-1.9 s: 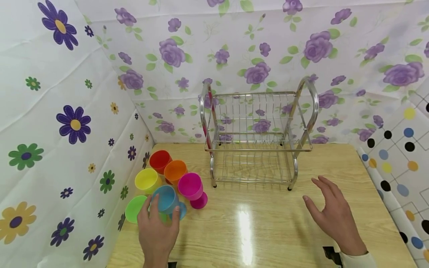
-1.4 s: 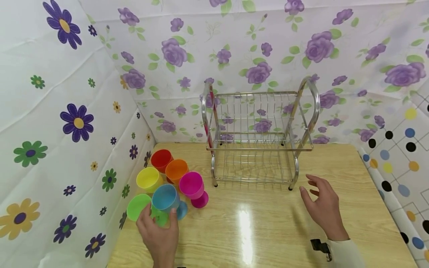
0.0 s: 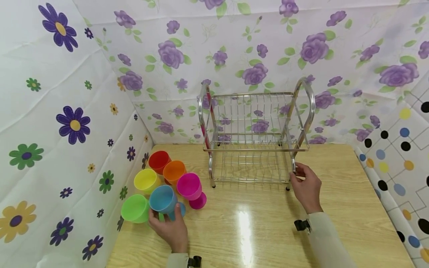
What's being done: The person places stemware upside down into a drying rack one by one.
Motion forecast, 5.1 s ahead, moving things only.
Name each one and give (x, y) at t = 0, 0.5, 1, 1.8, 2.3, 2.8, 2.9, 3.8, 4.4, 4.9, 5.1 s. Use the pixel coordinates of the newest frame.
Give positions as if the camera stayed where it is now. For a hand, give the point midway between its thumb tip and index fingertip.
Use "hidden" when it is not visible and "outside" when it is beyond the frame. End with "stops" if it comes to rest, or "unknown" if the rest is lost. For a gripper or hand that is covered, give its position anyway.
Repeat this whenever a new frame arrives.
blue plastic goblet: (166, 203) (167, 202) (165, 205) (173, 204) (198, 200) (223, 200) (228, 202) (241, 203) (242, 192) (241, 191) (240, 187)
left hand: (164, 202) (164, 201) (164, 204) (171, 202) (194, 199) (223, 200) (228, 201) (245, 209) (226, 199) (232, 187) (231, 183)
right hand: (288, 167) (288, 167) (288, 167) (289, 168) (283, 173) (273, 184) (269, 189) (255, 205) (260, 197) (260, 194) (264, 191)

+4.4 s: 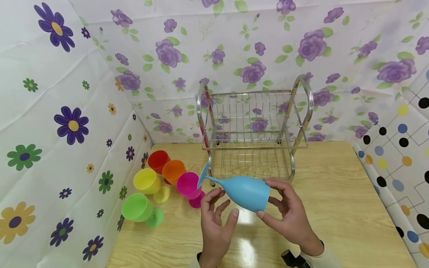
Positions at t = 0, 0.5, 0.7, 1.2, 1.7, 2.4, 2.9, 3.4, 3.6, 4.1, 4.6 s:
blue plastic goblet: (241, 191) (240, 189) (239, 185) (239, 154) (257, 115) (279, 115) (282, 119) stops
left hand: (225, 197) (231, 186) (230, 181) (232, 151) (251, 113) (275, 112) (277, 116) (266, 111) (256, 112) (229, 132) (203, 165)
right hand: (259, 194) (259, 192) (263, 189) (276, 178) (288, 170) (288, 166) stops

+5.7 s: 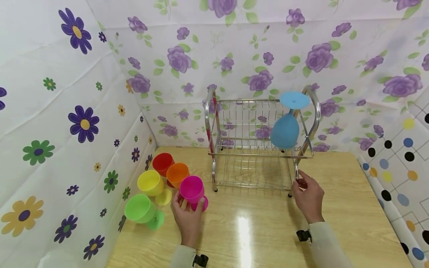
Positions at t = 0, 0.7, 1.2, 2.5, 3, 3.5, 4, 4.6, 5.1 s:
pink plastic goblet: (193, 193) (200, 191) (209, 190) (242, 200) (245, 193) (246, 188) (242, 192) (240, 171) (245, 138)
left hand: (189, 192) (198, 190) (207, 189) (243, 201) (241, 197) (231, 194) (235, 188) (235, 169) (238, 137)
right hand: (292, 174) (292, 176) (293, 179) (251, 200) (257, 196) (263, 190) (260, 191) (276, 189) (288, 182)

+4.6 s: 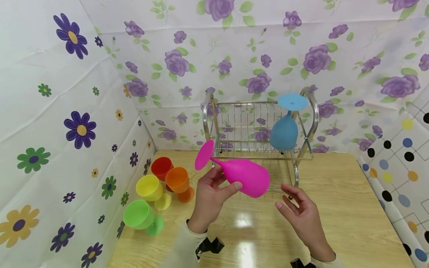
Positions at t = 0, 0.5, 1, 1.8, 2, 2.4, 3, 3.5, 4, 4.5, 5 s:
pink plastic goblet: (239, 174) (243, 141) (248, 123) (254, 128) stops
green plastic goblet: (142, 217) (142, 217) (142, 217) (142, 217) (142, 217) (142, 217) (142, 217) (142, 217) (142, 217) (145, 214) (150, 211)
left hand: (234, 172) (237, 140) (243, 120) (252, 126) (252, 126) (246, 122) (194, 145) (151, 185) (130, 211) (139, 216) (143, 216)
right hand: (276, 192) (287, 185) (290, 176) stops

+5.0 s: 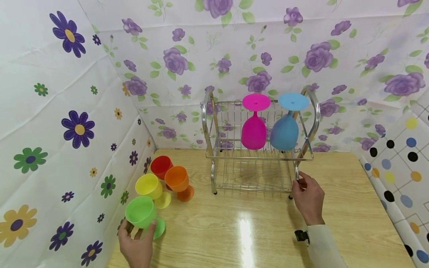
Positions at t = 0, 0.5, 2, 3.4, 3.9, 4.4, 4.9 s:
green plastic goblet: (143, 215) (170, 208) (236, 198) (243, 196) (241, 197) (230, 175) (223, 142)
left hand: (142, 215) (169, 207) (238, 198) (233, 196) (235, 195) (223, 173) (216, 141)
right hand: (292, 175) (293, 178) (255, 197) (262, 197) (259, 199) (265, 194) (279, 185)

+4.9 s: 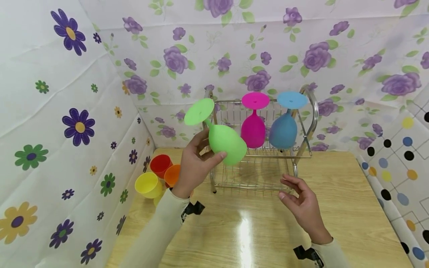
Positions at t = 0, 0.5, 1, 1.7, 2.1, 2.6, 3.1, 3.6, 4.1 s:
green plastic goblet: (223, 140) (223, 125) stops
left hand: (216, 140) (219, 125) (222, 124) (223, 126) (222, 125) (217, 130) (189, 157) (172, 180) (172, 183)
right hand: (279, 183) (288, 175) stops

